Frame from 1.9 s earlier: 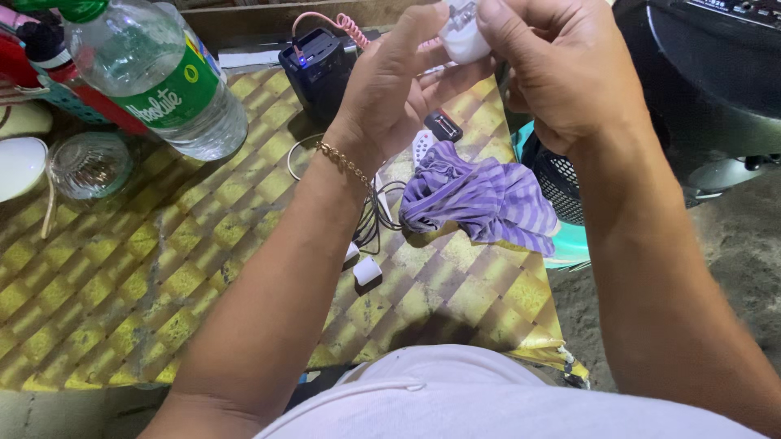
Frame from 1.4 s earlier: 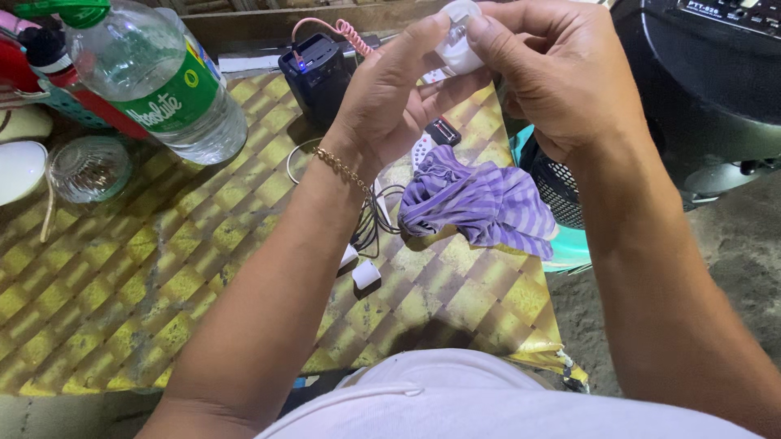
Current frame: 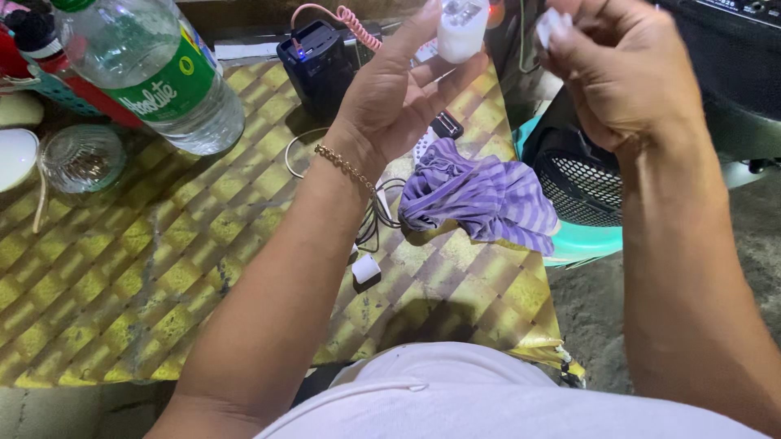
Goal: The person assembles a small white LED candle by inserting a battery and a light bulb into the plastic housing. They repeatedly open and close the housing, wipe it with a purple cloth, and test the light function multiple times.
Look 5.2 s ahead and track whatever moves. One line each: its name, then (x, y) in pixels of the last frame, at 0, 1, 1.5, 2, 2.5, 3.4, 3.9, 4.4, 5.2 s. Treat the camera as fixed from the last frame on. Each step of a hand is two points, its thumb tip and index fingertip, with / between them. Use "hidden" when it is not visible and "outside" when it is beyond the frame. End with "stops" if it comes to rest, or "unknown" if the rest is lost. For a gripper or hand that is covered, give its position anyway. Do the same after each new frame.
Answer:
white LED candle: (463, 30) (471, 21) (468, 20) (471, 22) (472, 26) (474, 28) (482, 26) (482, 36) (490, 43)
small white battery cover: (553, 28) outside (492, 5) (495, 6) (488, 28) (488, 26) (493, 26) (491, 41) (490, 48)
left hand: (431, 15)/(454, 9) (452, 35)/(459, 1) (451, 35)/(451, 3) (452, 36)/(454, 8) (454, 35)/(461, 6) (458, 34)/(470, 2) (465, 37)/(474, 6) (463, 46)/(471, 18) (472, 46)/(493, 12)
right hand: (540, 16)/(551, 18) (498, 3)/(519, 17) outside (495, 6)/(502, 4) (495, 26)/(504, 10) (509, 29)/(507, 12) (511, 22)/(513, 15) (519, 48)/(508, 26) (489, 51)/(483, 24)

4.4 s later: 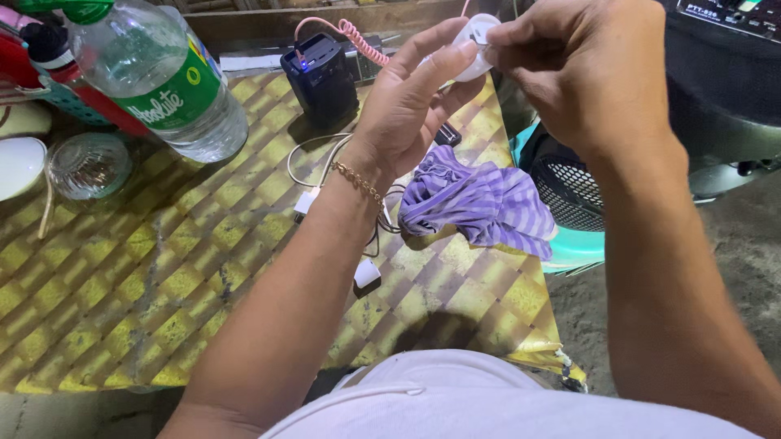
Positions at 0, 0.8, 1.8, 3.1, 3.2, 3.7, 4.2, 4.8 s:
white LED candle: (476, 45) (484, 51) (475, 36) (488, 61) (492, 61) (444, 47) (458, 50) (461, 47)
small white battery cover: (484, 50) (484, 56) hidden hidden hidden (445, 55) hidden hidden
left hand: (458, 54)/(466, 28) (467, 54)/(487, 22) (486, 62)/(448, 15) (504, 88)/(488, 21) (507, 89)/(494, 25) (409, 35)/(447, 34) (427, 41)/(463, 47) (457, 43)/(465, 14)
right hand: (511, 57)/(500, 36) (483, 60)/(477, 34) (503, 47)/(493, 28) (521, 84)/(487, 76) (525, 80)/(483, 72) (472, 61)/(475, 53) (463, 58)/(469, 58) (488, 70)/(473, 55)

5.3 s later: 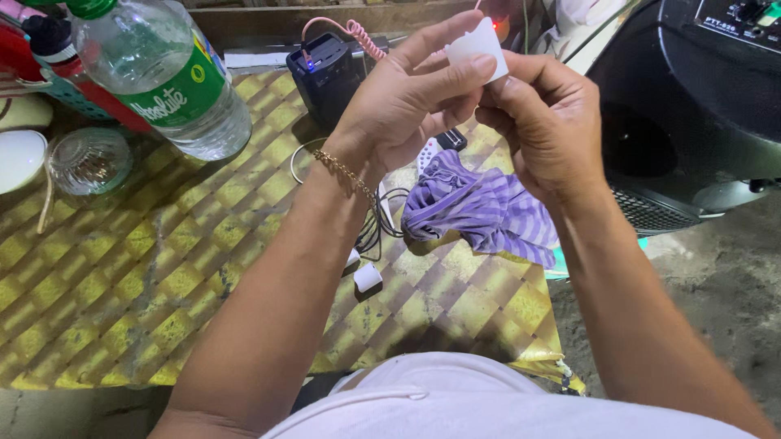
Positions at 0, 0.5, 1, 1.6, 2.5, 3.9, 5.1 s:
white LED candle: (477, 52) (475, 50) (453, 77) (447, 101) (382, 114) hidden (379, 114)
white LED candle: hidden hidden hidden hidden (343, 229) (409, 89) hidden
purple striped cloth: (477, 210) (477, 210) (477, 210) (477, 210) (477, 210) (465, 127) (434, 215)
left hand: (476, 66)/(476, 19) (481, 91)/(488, 19) (470, 106)/(458, 52) (459, 119)/(454, 84) (393, 126)/(382, 102) (389, 104)/(414, 95) (423, 124)/(449, 128)
right hand: (503, 77)/(489, 67) (510, 72)/(482, 70) (485, 105)/(468, 94) (470, 118)/(461, 106) (436, 187)/(436, 180) (527, 85)/(539, 35) (421, 166)/(412, 130)

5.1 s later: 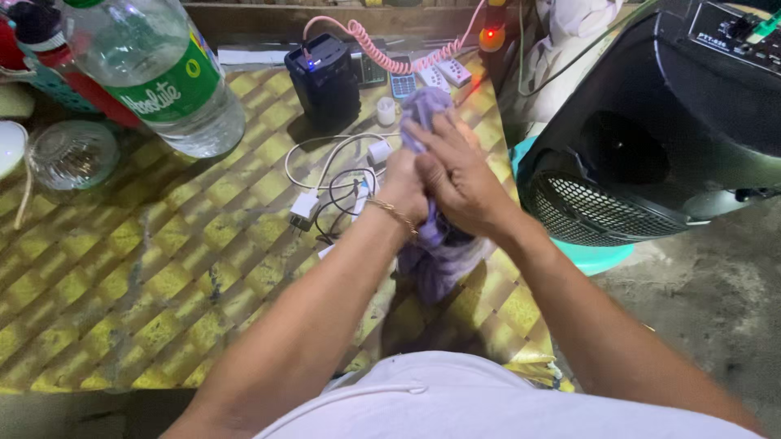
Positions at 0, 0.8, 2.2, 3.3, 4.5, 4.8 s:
white LED candle: hidden (446, 102) (487, 55) (472, 85) (455, 87) (452, 98)
purple striped cloth: (439, 213) (468, 182) (447, 253) stops
left hand: (426, 124)/(452, 129) (449, 111)/(435, 82) (525, 83)/(485, 44) (507, 107)/(460, 73) (495, 106)/(445, 72) (485, 119)/(440, 80)
right hand: (426, 165)/(419, 129) (523, 116)/(519, 125) (475, 110)/(472, 90) (436, 136)/(429, 102) (467, 122)/(414, 110) (476, 124)/(428, 113)

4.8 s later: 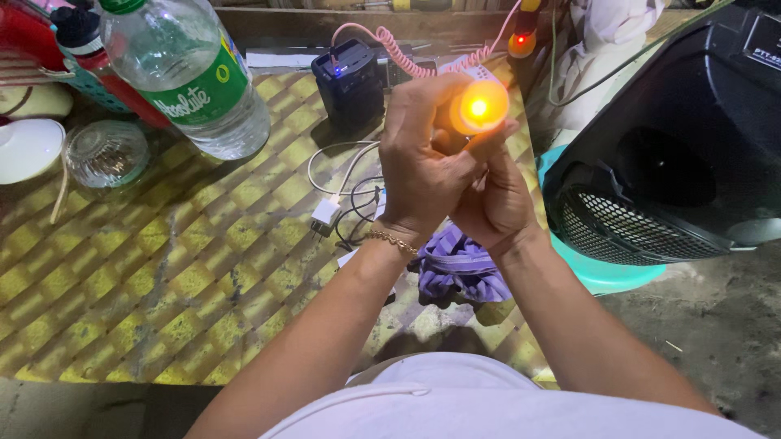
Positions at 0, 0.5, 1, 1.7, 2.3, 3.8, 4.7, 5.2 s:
white LED candle: (478, 109) (420, 140) (426, 139) (435, 124) (444, 125) (437, 125) (425, 134) (432, 118)
purple striped cloth: (463, 266) (468, 255) (446, 224) (470, 221) (474, 222) (472, 221) (482, 183) (461, 216)
left hand: (507, 129)/(463, 89) (443, 151)/(412, 115) (437, 158)/(433, 113) (432, 143)/(425, 102) (433, 140)/(440, 96) (415, 99)/(449, 107) (412, 111)/(439, 125) (416, 109)/(430, 96)
right hand: (496, 133)/(448, 120) (476, 208)/(486, 203) (461, 156)/(454, 140) (465, 134)/(472, 119) (466, 127)/(468, 123) (456, 120)/(464, 122) (496, 53)/(493, 57) (448, 115)/(461, 116)

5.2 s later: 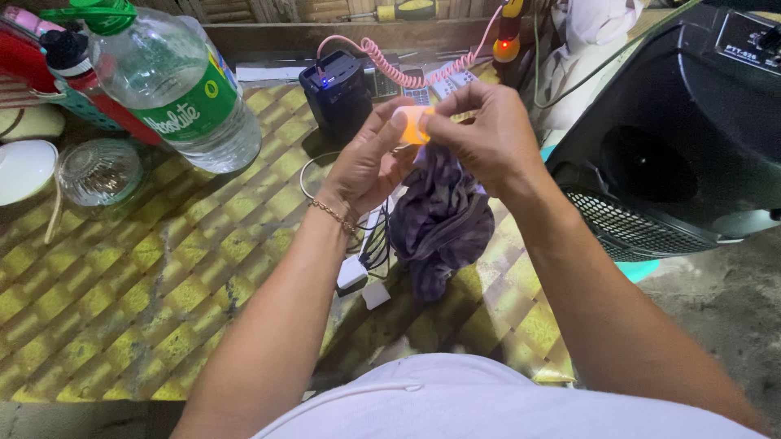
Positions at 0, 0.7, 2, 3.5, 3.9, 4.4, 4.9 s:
white LED candle: (412, 124) (416, 148) (428, 130) (452, 114) (449, 110) (429, 112) (426, 111)
purple striped cloth: (439, 219) (442, 230) (464, 221) (441, 224) (454, 215) (442, 221) (448, 223)
left hand: (395, 116)/(410, 103) (407, 119)/(418, 147) (410, 109)/(431, 113) (433, 106)/(452, 84) (440, 97)/(452, 95) (402, 106)/(426, 90) (403, 97)/(429, 94)
right hand: (427, 121)/(440, 121) (437, 154)/(442, 143) (456, 120)/(456, 115) (453, 138)/(461, 134) (467, 115)/(481, 113) (442, 121)/(454, 113) (437, 122)/(448, 104)

